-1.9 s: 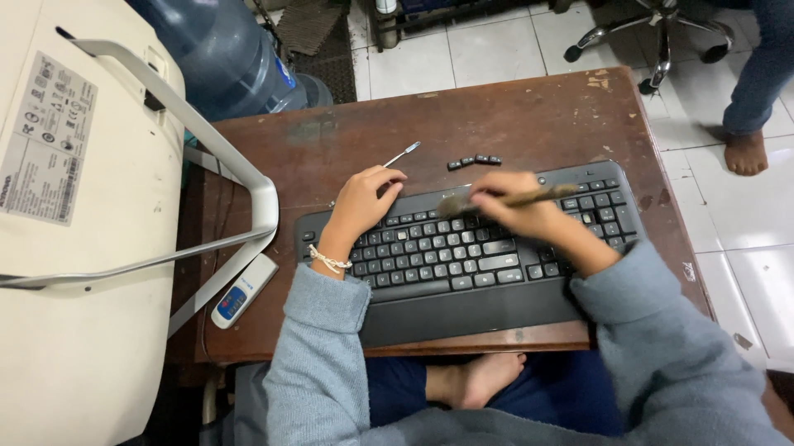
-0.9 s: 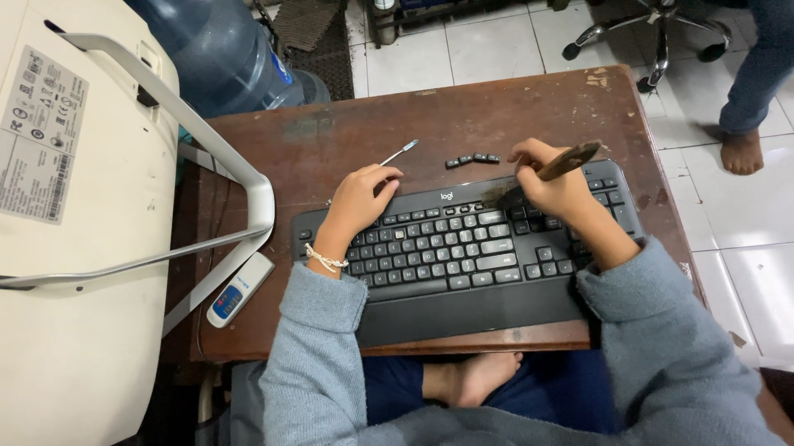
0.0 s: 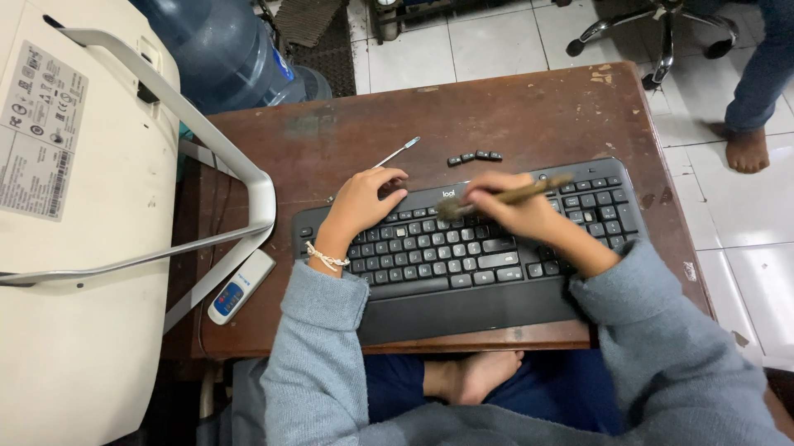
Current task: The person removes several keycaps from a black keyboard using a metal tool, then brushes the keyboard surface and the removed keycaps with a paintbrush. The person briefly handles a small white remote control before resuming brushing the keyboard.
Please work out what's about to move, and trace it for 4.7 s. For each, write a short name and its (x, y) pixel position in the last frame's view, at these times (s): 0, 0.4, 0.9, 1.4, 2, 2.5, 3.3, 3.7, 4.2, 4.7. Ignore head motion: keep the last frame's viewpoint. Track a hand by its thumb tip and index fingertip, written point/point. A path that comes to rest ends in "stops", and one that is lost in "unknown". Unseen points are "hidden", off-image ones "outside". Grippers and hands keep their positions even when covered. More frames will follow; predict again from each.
wooden-handled paintbrush: (505, 196) (523, 184) (522, 188) (528, 184) (513, 195) (527, 193) (497, 243) (517, 225) (525, 218) (529, 213)
left hand: (403, 195)/(406, 181) (407, 197)/(412, 185) (407, 199)/(411, 189) (406, 201)/(411, 188) (406, 201)/(411, 187) (410, 202)/(415, 190) (404, 220)/(411, 217) (420, 226)/(421, 227) stops
right hand: (470, 196)/(462, 196) (491, 176)/(481, 174) (493, 181)/(480, 174) (505, 171)/(496, 168) (483, 188)/(475, 188) (498, 180)/(493, 181) (469, 234)/(461, 233) (490, 210)/(484, 211) (499, 204)/(500, 208) (503, 196)/(500, 206)

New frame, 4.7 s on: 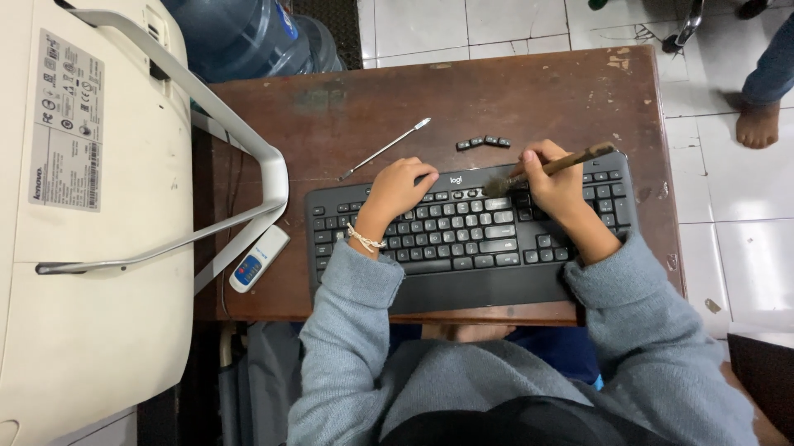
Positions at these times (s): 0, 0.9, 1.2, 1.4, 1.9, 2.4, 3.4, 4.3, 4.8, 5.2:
wooden-handled paintbrush: (548, 168) (519, 186) (553, 165) (526, 175) (552, 160) (545, 166) (526, 174) (543, 161) (551, 159) (523, 172)
right hand: (523, 150)/(519, 161) (483, 184)/(476, 185) (537, 142)/(534, 146) (494, 167)/(485, 166) (527, 140)/(521, 145) (521, 147)/(513, 148) (487, 171)/(478, 171) (519, 144)/(509, 143) (530, 140)/(523, 144) (493, 167)/(481, 173)

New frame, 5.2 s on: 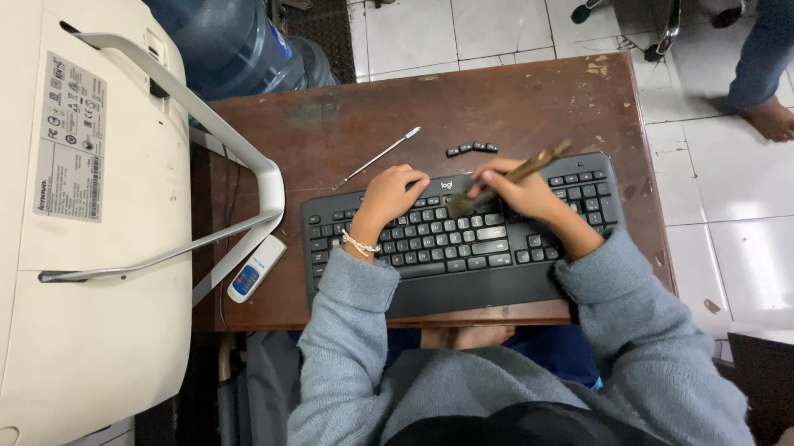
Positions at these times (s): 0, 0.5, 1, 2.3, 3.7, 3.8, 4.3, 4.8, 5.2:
wooden-handled paintbrush: (510, 177) (522, 173) (533, 176) (523, 181) (576, 137) (575, 137) (573, 147) (543, 172) (546, 170)
small black keycap: (493, 149) (493, 149) (493, 149) (493, 149) (493, 144) (493, 143) (479, 140) (469, 150) (471, 154)
left hand: (426, 184)/(430, 183) (427, 185)/(430, 185) (427, 186)/(430, 186) (427, 186)/(431, 187) (488, 156)/(497, 133) (491, 154)/(496, 139) (483, 161)/(483, 133) (472, 158)/(467, 122) (473, 163)/(466, 118)
right hand: (481, 174)/(470, 180) (486, 169)/(482, 169) (508, 157)/(503, 165) (487, 174)/(482, 181) (561, 112)/(549, 117) (561, 112)/(550, 118) (560, 116)/(545, 123) (535, 150)/(516, 151) (534, 148)/(516, 152)

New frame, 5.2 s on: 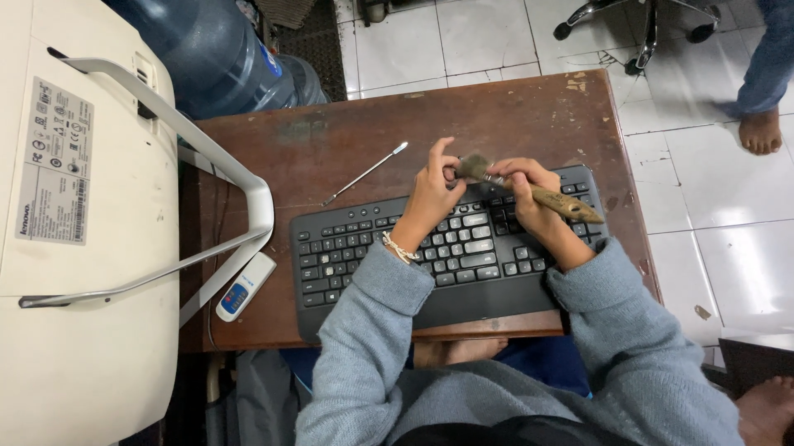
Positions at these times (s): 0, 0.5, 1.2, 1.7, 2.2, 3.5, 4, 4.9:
wooden-handled paintbrush: (528, 191) (538, 188) (531, 205) (526, 205) (527, 204) (527, 216) (538, 201) (527, 200)
small black keycap: (457, 175) (464, 171) (468, 161) (468, 166) (464, 159) (468, 160) (468, 163) (469, 168)
left hand: (460, 183)/(451, 139) (466, 187)/(472, 151) (459, 164)/(461, 145) (462, 169)/(466, 153) (448, 157)/(453, 149) (462, 162)/(462, 151) (464, 165)/(468, 155) (464, 168)/(466, 158)
right hand: (516, 170)/(500, 174) (527, 164)/(510, 169) (522, 202)/(512, 185) (519, 204)/(507, 190) (519, 196)/(507, 188) (512, 206)/(500, 194) (537, 186)/(521, 177) (521, 183)/(516, 175)

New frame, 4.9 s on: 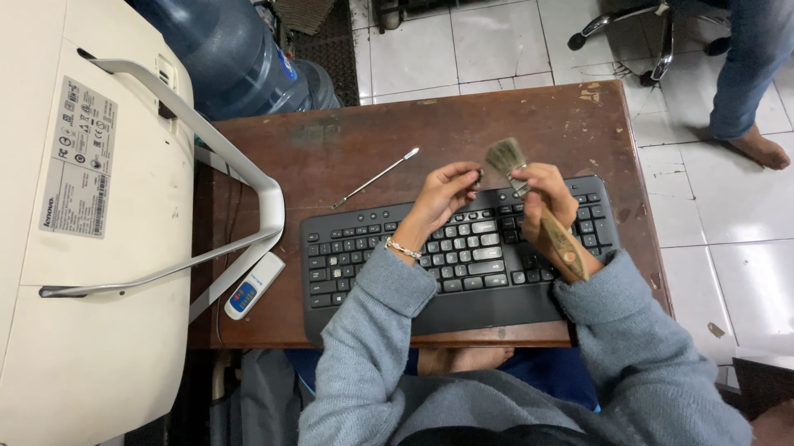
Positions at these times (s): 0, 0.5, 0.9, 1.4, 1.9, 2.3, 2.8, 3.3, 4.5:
wooden-handled paintbrush: (536, 208) (537, 214) (538, 212) (542, 208) (543, 214) (548, 204) (546, 202) (554, 192) (554, 194)
small black keycap: (479, 175) hidden hidden hidden hidden (480, 173) (479, 176) (482, 172) (479, 205)
left hand: (473, 174)/(476, 165) (472, 166)/(474, 159) (474, 167)/(479, 158) (474, 172)/(478, 161) (474, 168)/(476, 156) (483, 179)/(472, 149) (477, 182)/(452, 134) (480, 175)/(489, 162) (480, 213)/(480, 203)
right hand: (530, 191)/(526, 182) (527, 197)/(516, 191) (529, 195)/(520, 189) (534, 189)/(525, 183) (535, 197)/(524, 190) (541, 188)/(531, 180) (539, 180)/(528, 176) (548, 166)/(538, 167) (547, 169)/(540, 164)

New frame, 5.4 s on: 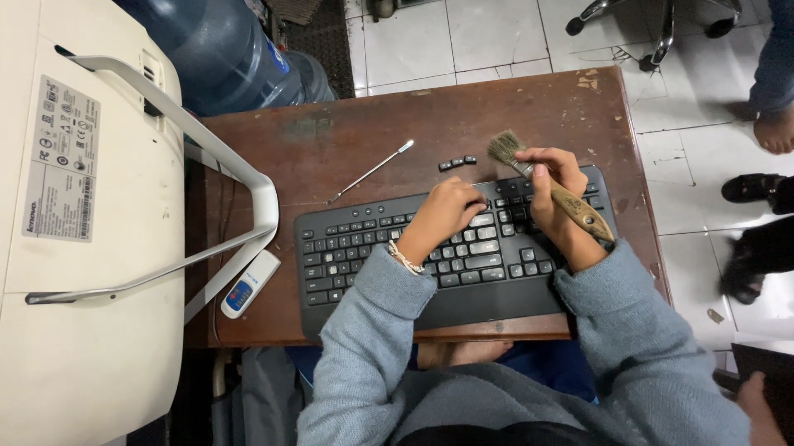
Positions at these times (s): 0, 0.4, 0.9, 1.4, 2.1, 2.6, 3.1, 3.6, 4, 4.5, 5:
wooden-handled paintbrush: (551, 187) (550, 186) (550, 186) (549, 187) (546, 186) (549, 182) (549, 184) (548, 183) (549, 184) (550, 187) (511, 179)
right hand: (542, 160)/(537, 155) (541, 161)/(535, 157) (542, 160)/(535, 157) (539, 162)/(534, 158) (537, 161)/(532, 158) (541, 157)/(535, 152) (539, 159)/(535, 155) (539, 158)/(532, 155) (541, 159)/(532, 157) (543, 162)/(534, 160) (488, 195)/(494, 174)

